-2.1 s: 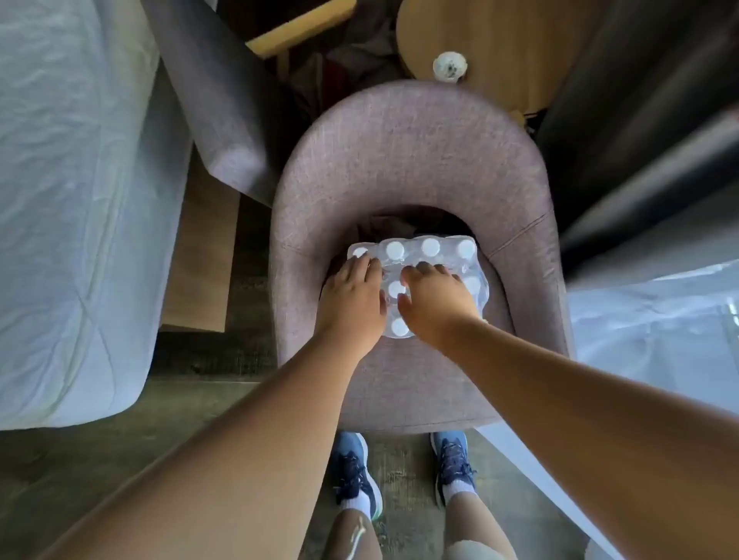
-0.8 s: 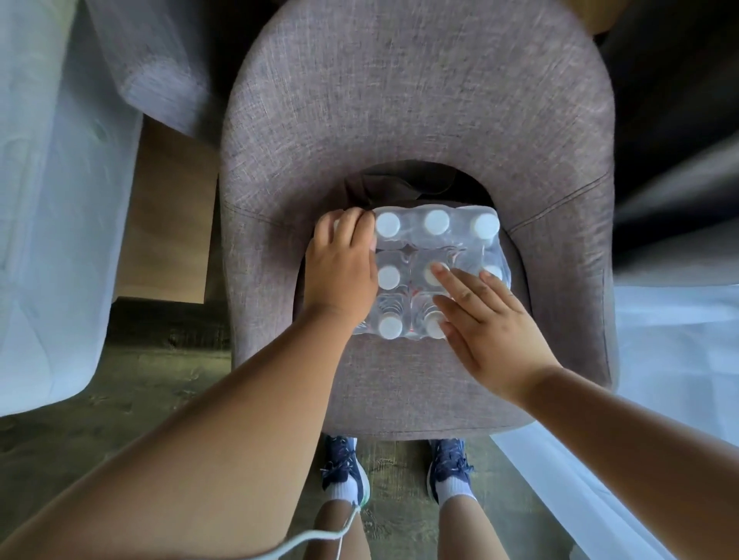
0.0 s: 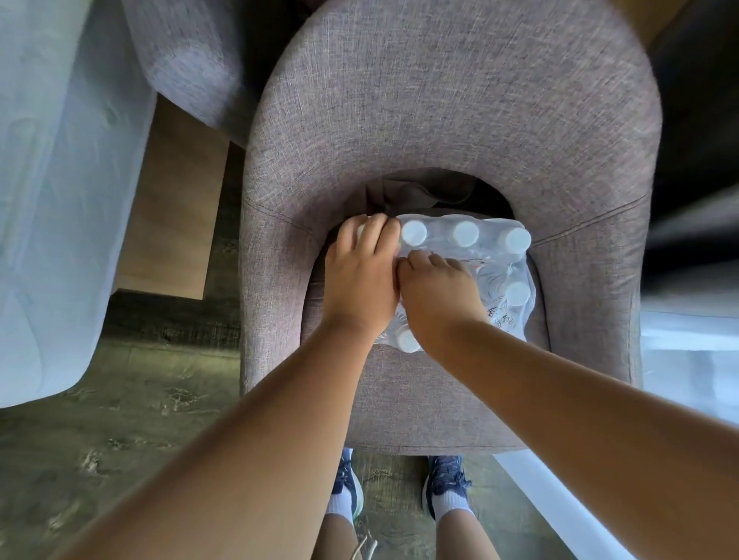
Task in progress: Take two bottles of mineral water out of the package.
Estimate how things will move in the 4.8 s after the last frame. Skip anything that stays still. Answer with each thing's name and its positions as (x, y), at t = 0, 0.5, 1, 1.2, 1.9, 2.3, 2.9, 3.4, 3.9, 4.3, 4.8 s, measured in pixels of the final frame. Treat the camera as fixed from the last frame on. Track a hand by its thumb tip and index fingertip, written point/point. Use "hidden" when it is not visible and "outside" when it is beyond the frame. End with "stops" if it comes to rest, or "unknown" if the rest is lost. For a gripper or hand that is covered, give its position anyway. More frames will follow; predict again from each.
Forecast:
clear water bottle with red-and-white label: hidden hidden (425, 289) (451, 246) (441, 258) (447, 243) (449, 245) (430, 227) (432, 235) stops
clear water bottle with red-and-white label: (468, 295) (468, 295) (468, 295) (468, 295) (468, 295) (468, 295) (468, 295) (467, 294) (467, 293) (528, 259) (498, 236)
left hand: (389, 256)/(386, 230) (392, 256)/(388, 235) (388, 254)/(390, 229) (377, 263)/(384, 230) (390, 265)/(389, 234) (461, 265)/(430, 242) (474, 278)/(429, 258) (465, 260)/(411, 230) (465, 273)/(419, 231) (460, 270)/(423, 231) (467, 280)/(431, 230)
right hand: (423, 286)/(410, 274) (434, 324)/(422, 313) (442, 306)/(457, 284) (464, 228)/(492, 227) (464, 166)/(459, 177) (473, 156)/(457, 185) (498, 234)/(488, 232) (435, 296)/(454, 271) (450, 301)/(460, 292) (515, 262)/(547, 262) (506, 125)/(491, 177)

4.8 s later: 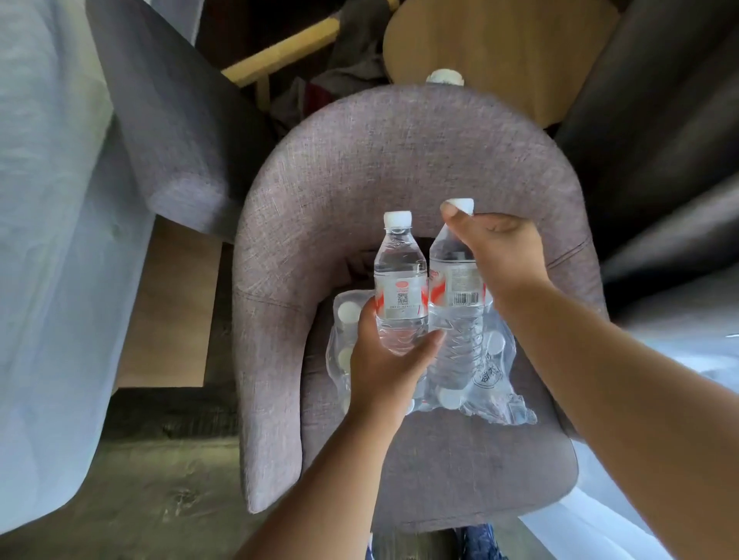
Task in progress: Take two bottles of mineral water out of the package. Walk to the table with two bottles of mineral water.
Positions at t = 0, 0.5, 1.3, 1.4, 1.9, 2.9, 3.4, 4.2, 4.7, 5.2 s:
clear water bottle with red-and-white label: (402, 303) (406, 306) (395, 314) (395, 313) (394, 313) (400, 318) hidden hidden hidden hidden
clear water bottle with red-and-white label: (457, 296) (463, 297) (481, 305) (485, 300) (448, 307) (457, 316) hidden hidden hidden hidden
left hand: (443, 337)/(403, 296) (456, 335)/(405, 295) (424, 332)/(400, 301) (419, 326)/(401, 299) (425, 336)/(405, 307) (434, 346)/(406, 301) unknown
right hand: (446, 204)/(445, 244) (443, 323)/(458, 286) (458, 297)/(467, 313) (476, 282)/(468, 306) (419, 353)/(431, 297) (434, 365)/(426, 317) unknown

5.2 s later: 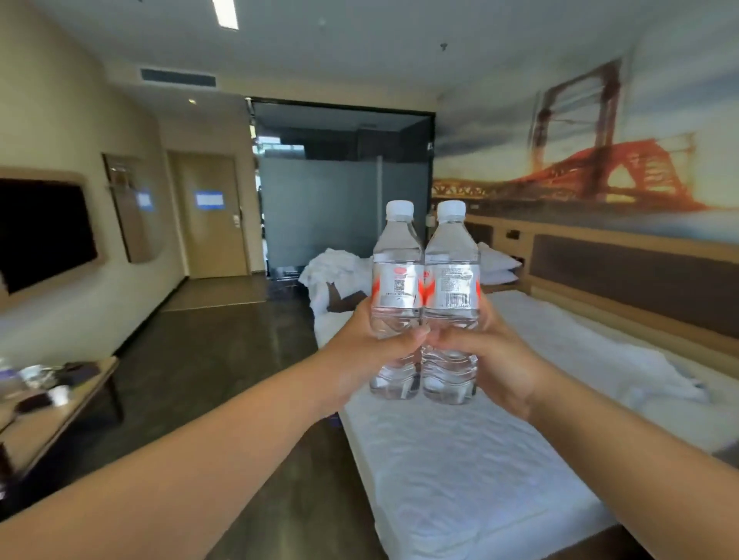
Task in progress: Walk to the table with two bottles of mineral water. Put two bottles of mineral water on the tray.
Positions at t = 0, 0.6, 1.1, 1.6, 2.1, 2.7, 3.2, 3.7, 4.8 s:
clear water bottle with red-and-white label: (396, 300) outside outside outside outside outside outside outside outside
clear water bottle with red-and-white label: (450, 303) (48, 292) outside outside outside outside outside outside outside
left hand: (433, 326)/(422, 287) (27, 311)/(10, 294) outside outside outside outside outside outside outside
right hand: (421, 335)/(422, 282) (21, 330)/(25, 285) outside outside outside outside outside outside outside

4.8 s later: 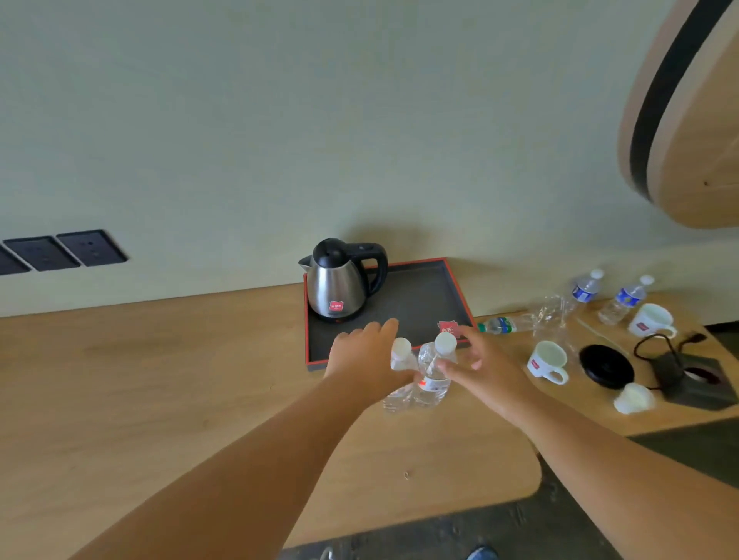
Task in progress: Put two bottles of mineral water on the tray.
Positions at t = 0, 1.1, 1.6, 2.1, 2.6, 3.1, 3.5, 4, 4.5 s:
clear water bottle with red-and-white label: (403, 381) (402, 381) (398, 380) (419, 369) (444, 309) (440, 257) (428, 246) (424, 238) (426, 240)
clear water bottle with red-and-white label: (435, 373) (432, 378) (431, 376) (456, 368) (478, 305) (475, 247) (453, 236) (446, 231) (448, 233)
left hand: (418, 370)/(392, 322) (396, 353)/(399, 342) (399, 352)/(402, 341) (410, 341)/(414, 323) (440, 282)/(439, 269) (438, 230)/(438, 220) (426, 223)/(424, 212) (420, 214)/(419, 210) (420, 221)/(420, 217)
right hand: (434, 363)/(446, 328) (435, 341)/(437, 338) (433, 348)/(437, 341) (451, 345)/(453, 343) (469, 277)/(473, 277) (480, 221)/(485, 215) (456, 212)/(458, 206) (451, 214)/(456, 207) (453, 218)/(456, 215)

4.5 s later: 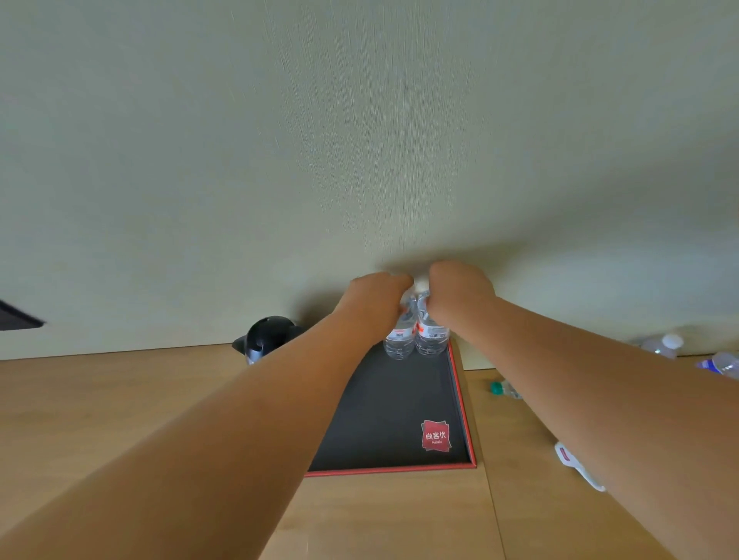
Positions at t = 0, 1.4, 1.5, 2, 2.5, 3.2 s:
left hand: (394, 299)/(397, 290) (391, 313)/(394, 293) (390, 313)/(395, 296) (398, 301)/(403, 281) (395, 303)/(398, 288) (379, 322)/(371, 327)

